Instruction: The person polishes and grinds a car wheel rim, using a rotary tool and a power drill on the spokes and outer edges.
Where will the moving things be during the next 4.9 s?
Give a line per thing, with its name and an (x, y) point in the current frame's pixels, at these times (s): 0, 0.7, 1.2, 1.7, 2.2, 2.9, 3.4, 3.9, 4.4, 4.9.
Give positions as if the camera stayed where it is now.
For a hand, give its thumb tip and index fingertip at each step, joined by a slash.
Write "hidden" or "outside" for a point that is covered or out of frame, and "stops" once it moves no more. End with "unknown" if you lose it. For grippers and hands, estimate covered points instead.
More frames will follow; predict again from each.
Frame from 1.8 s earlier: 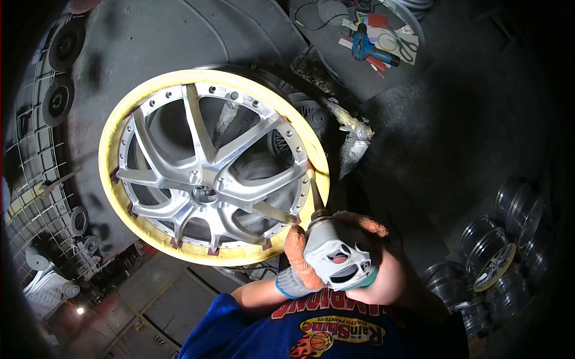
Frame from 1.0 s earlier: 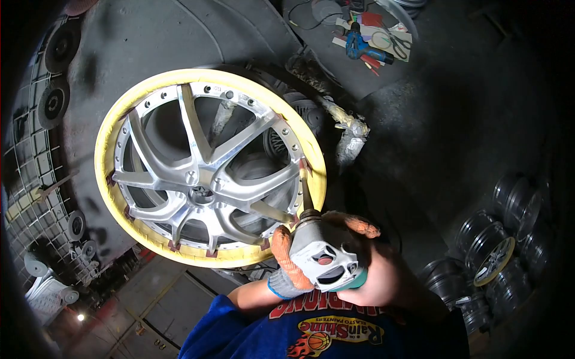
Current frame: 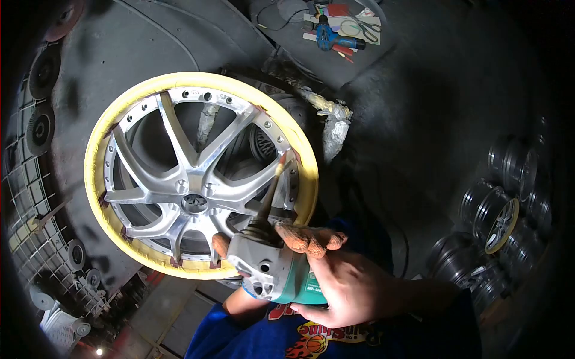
green and silver angle grinder with pointed tip: (280, 272) (255, 275) (253, 265) (255, 257) (251, 263) (254, 255) (254, 254) (256, 254) (261, 252) (262, 252)
left hand: (218, 247)/(288, 198) (190, 271)/(228, 225) (192, 248)/(226, 222) (195, 241)/(231, 212) (192, 242)/(231, 216) (205, 241)/(214, 218) (199, 237)/(220, 214) (194, 233)/(222, 210) (199, 232)/(231, 206) (203, 234)/(232, 208)
right hand: (298, 306)/(305, 247) (277, 313)/(282, 264) (268, 303)/(277, 252) (269, 297)/(278, 241) (268, 302)/(275, 249) (269, 294)/(279, 241) (268, 296)/(280, 242) (271, 297)/(282, 244) (276, 294)/(288, 237) (278, 294)/(289, 238)

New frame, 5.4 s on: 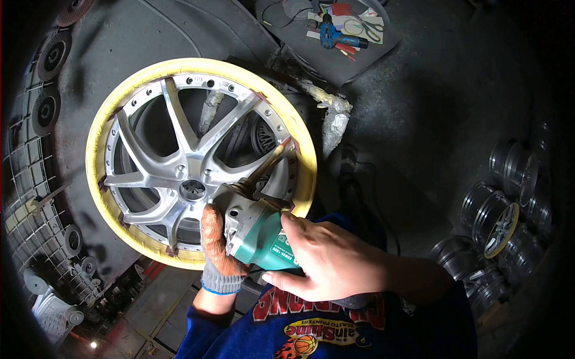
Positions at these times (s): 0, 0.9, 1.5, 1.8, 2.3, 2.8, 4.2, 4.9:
green and silver angle grinder with pointed tip: (259, 234) (260, 236) (254, 271) (290, 294) (388, 269) (407, 65) (334, 53) (326, 55)
blue cordless drill: (334, 36) (334, 36) (334, 36) (334, 36) (334, 36) (334, 36) (402, 15) (392, 81)
left hand: (200, 210)/(231, 184) (206, 212)/(234, 188) (191, 284)/(224, 220) (258, 299)/(255, 265) (370, 301)/(385, 248) (434, 102)/(411, 73) (350, 66)/(327, 69) (365, 95)/(371, 43)
right hand: (271, 277)/(286, 222) (275, 281)/(290, 230) (284, 309)/(283, 251) (323, 314)/(317, 274) (397, 269)/(403, 234) (435, 75)/(415, 48) (411, 36)/(405, 29) (424, 115)/(408, 101)

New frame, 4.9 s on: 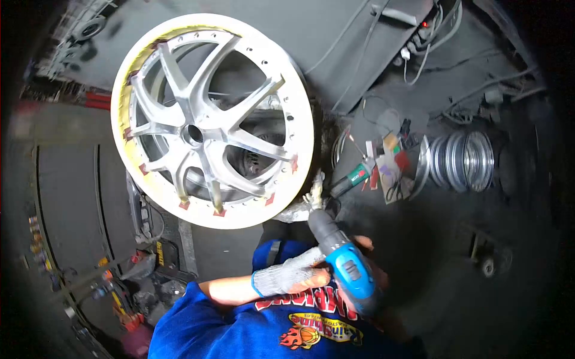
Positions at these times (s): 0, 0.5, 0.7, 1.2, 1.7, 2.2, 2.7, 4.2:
blue cordless drill: (346, 265) (262, 252) (255, 249) (248, 239) (250, 235) (249, 234) (248, 236) (236, 257)
left hand: (325, 276)/(364, 244) (260, 227)/(287, 245) (249, 250)/(266, 256) (253, 234)/(271, 241) (256, 225)/(274, 231) (256, 222)/(276, 226) (257, 222)/(276, 224) (227, 263)/(258, 259)
right hand: (340, 279)/(344, 265) (263, 264)/(272, 244) (261, 263)/(271, 243) (259, 258)/(269, 237) (259, 252)/(272, 230) (256, 253)/(272, 229) (251, 252)/(272, 228) (253, 269)/(265, 239)

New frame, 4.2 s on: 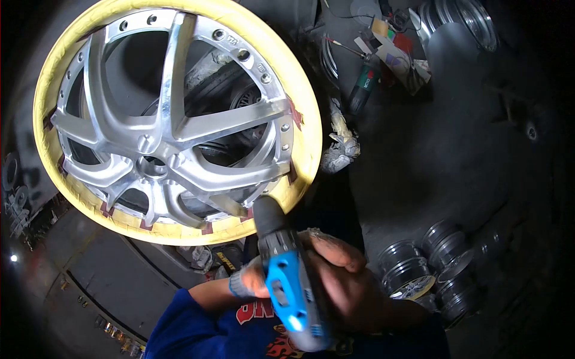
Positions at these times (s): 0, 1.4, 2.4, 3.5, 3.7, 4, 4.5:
green and silver angle grinder with pointed tip: (366, 79) (390, 79) (410, 346) (247, 314) (259, 353) outside outside
blue cordless drill: (289, 278) (402, 75) (377, 130) hidden hidden hidden hidden
silver wheel rim with yellow taped edge: (176, 124) (176, 124) (181, 116) (166, 160) (163, 171) (157, 180) (157, 180)
left hand: (282, 305)/(317, 270) (382, 105)/(366, 92) (73, 236)/(72, 226) (116, 246)/(125, 244) (126, 250)/(132, 247) (154, 315)/(139, 306) (286, 351)/(275, 315)
right hand: (317, 282)/(313, 244) (415, 91)/(413, 69) (494, 176)/(441, 148) (467, 168)/(346, 82) (501, 257)/(341, 119) outside outside/(270, 353)

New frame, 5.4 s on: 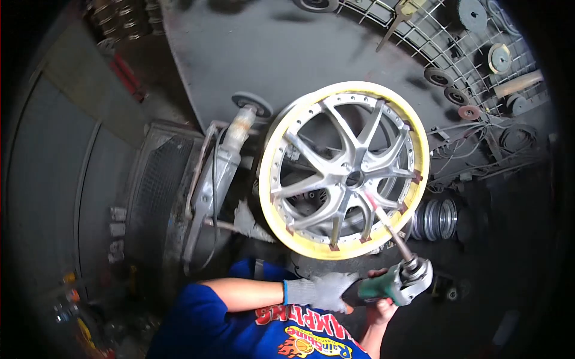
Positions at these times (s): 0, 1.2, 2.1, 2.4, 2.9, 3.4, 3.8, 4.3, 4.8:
green and silver angle grinder with pointed tip: (386, 285) (378, 272) (416, 218) (429, 202) (444, 209) (406, 251) (356, 266) (296, 258) (280, 246)
left hand: (348, 312)/(356, 279) (340, 295)/(344, 272) (266, 126)/(268, 139) (238, 158)/(246, 157) (242, 163)/(252, 166) (343, 274)/(353, 249) (343, 222)/(371, 244) (267, 229)/(323, 251) (264, 210)/(307, 243)
right hand: (378, 304)/(390, 270) (366, 282)/(382, 254) (429, 218)/(420, 207) (444, 198)/(432, 188) (461, 208)/(449, 192) (437, 262)/(421, 235) (312, 287)/(366, 271) (258, 288)/(297, 254) (268, 280)/(296, 242)

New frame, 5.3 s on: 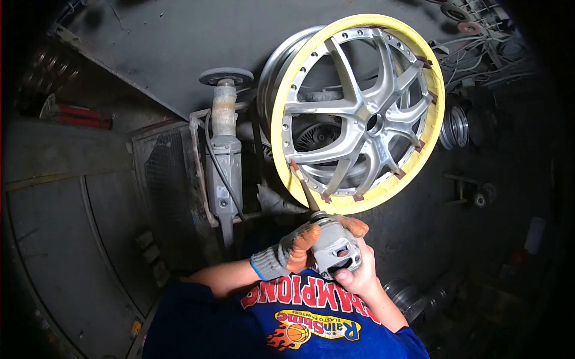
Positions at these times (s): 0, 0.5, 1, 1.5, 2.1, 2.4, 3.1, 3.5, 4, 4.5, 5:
green and silver angle grinder with pointed tip: (332, 247) (327, 249) (325, 249) (329, 247) (329, 242) (330, 240) (326, 239) (329, 238) (330, 236) (335, 236) (340, 233)
left hand: (310, 229)/(358, 232) (303, 231)/(353, 234) (299, 231)/(349, 233) (305, 228)/(352, 230) (299, 214)/(354, 229) (298, 211)/(354, 224) (294, 213)/(350, 219) (301, 211)/(351, 218) (301, 208)/(354, 218) (306, 208)/(356, 217) (316, 203)/(359, 213)
right hand: (332, 276)/(340, 227) (324, 275)/(337, 228) (322, 276)/(336, 227) (327, 272)/(337, 227) (326, 267)/(336, 227) (324, 265)/(336, 229) (322, 264)/(333, 224) (327, 261)/(335, 220) (329, 259)/(337, 220) (334, 258)/(337, 222) (344, 252)/(339, 224)

